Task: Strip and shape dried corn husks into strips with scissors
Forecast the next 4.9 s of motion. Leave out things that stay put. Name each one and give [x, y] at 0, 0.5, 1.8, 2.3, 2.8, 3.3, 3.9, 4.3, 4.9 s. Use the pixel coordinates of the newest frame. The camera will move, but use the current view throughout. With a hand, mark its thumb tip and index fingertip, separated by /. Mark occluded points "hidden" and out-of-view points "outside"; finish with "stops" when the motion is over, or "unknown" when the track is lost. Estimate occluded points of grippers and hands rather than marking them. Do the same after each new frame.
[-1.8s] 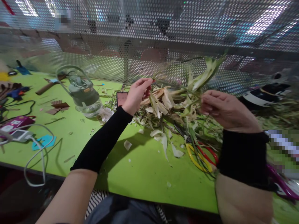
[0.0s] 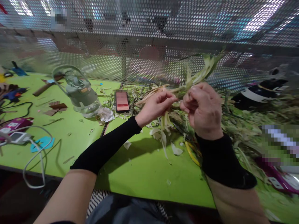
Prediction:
bundle of green corn husk strips: [167, 113] [164, 110] [172, 114] [166, 115] [165, 114] [168, 116] [167, 115] [167, 117] [171, 123]
left hand: [178, 96]/[175, 100] [175, 98]/[172, 101] [176, 99]/[171, 96] [175, 99]/[174, 99] [170, 96]/[169, 100] [170, 97]/[169, 99] [174, 94]/[173, 95] [172, 99]/[170, 101] [175, 107]/[176, 109]
right hand: [187, 80]/[194, 99] [182, 84]/[188, 98] [173, 95]/[179, 99] [173, 94]/[179, 100] [171, 98]/[174, 102] [170, 96]/[170, 98] [172, 95]/[173, 103] [173, 94]/[172, 94] [171, 94]/[173, 94]

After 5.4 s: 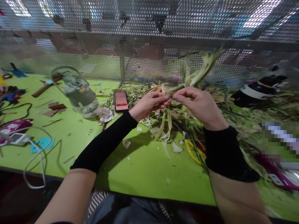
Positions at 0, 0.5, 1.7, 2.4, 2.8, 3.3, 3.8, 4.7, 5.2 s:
bundle of green corn husk strips: [167, 114] [166, 113] [163, 114] [164, 108] [162, 110] [160, 120] [153, 142] [151, 138] [153, 140]
left hand: [169, 97]/[167, 98] [170, 98]/[167, 97] [166, 97]/[173, 93] [170, 93]/[172, 89] [168, 94]/[173, 88] [164, 106]/[167, 101] [156, 129]/[154, 128] [154, 124]/[152, 127] [156, 124]/[152, 129]
right hand: [171, 95]/[173, 101] [168, 98]/[171, 102] [169, 96]/[171, 99] [167, 93]/[171, 96] [169, 88]/[171, 96] [164, 107]/[165, 111] [154, 127]/[156, 130] [157, 129]/[158, 132] [162, 125]/[163, 128]

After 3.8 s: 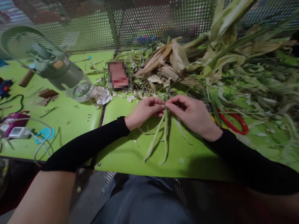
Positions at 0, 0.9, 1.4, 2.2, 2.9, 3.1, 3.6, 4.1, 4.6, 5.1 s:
bundle of green corn husk strips: [164, 121] [161, 117] [163, 120] [158, 117] [163, 122] stops
left hand: [167, 106]/[164, 105] [164, 99]/[161, 104] [167, 100]/[161, 106] [165, 88]/[158, 100] [174, 104]/[163, 106] [168, 103]/[163, 105] [168, 105]/[163, 103] [165, 108]/[164, 107] [163, 105]/[163, 108] [169, 109]/[163, 108]
right hand: [164, 104]/[166, 107] [168, 106]/[170, 110] [176, 100]/[177, 103] [171, 102]/[174, 106] [162, 106]/[165, 101] [163, 107]/[165, 107] stops

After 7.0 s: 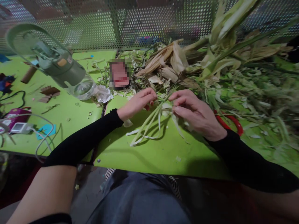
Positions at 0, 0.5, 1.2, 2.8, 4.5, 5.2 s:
bundle of green corn husk strips: [157, 112] [161, 120] [163, 119] [152, 104] [153, 110] [154, 108]
scissors with red and yellow handles: [223, 122] [223, 122] [223, 122] [208, 137] [194, 127] [203, 123]
left hand: [157, 96]/[155, 100] [171, 97]/[162, 106] [176, 105]/[165, 106] [158, 84]/[156, 85] [163, 95]/[163, 91] [163, 95]/[162, 92]
right hand: [169, 108]/[172, 112] [169, 104]/[174, 112] [172, 101]/[176, 110] [215, 157]/[201, 144] [213, 138]/[189, 146] [217, 143]/[195, 141]

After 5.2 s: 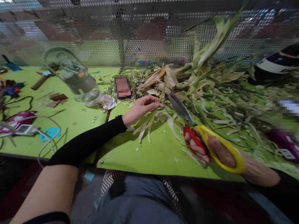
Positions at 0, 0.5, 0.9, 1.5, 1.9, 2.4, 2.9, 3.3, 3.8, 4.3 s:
bundle of green corn husk strips: [153, 114] [153, 114] [160, 114] [157, 99] [159, 96] [159, 94] [163, 96] [161, 108] [164, 99] [169, 99]
scissors with red and yellow handles: [193, 127] [194, 122] [208, 121] [208, 121] [208, 121] [208, 121] [208, 121] [208, 121] [208, 121] [199, 118]
left hand: [160, 104]/[159, 102] [158, 102]/[158, 101] [163, 100]/[159, 97] [152, 83]/[147, 84] [150, 83]/[147, 81] [145, 78]/[141, 78] unknown
right hand: [203, 138]/[188, 143] [191, 130]/[203, 129] [171, 114]/[173, 114] [161, 107]/[156, 107] [163, 106]/[160, 111] [172, 100]/[175, 109] [168, 101]/[178, 109] [161, 111]/[167, 115] [205, 103]/[202, 106] [208, 124]/[207, 123]

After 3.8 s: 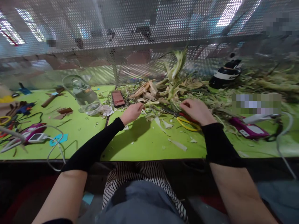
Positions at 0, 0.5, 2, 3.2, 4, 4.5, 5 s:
bundle of green corn husk strips: [149, 104] [152, 103] [152, 96] [151, 100] [153, 94] [156, 96] [151, 96]
scissors with red and yellow handles: [183, 119] [179, 116] hidden [168, 107] [185, 109] stops
left hand: [142, 106]/[143, 111] [143, 106]/[145, 112] [148, 100]/[152, 104] [148, 102]/[150, 107] [152, 100]/[155, 103] [151, 105]/[150, 106] [148, 102]/[147, 104]
right hand: [179, 104]/[178, 107] [186, 121]/[186, 120] unknown

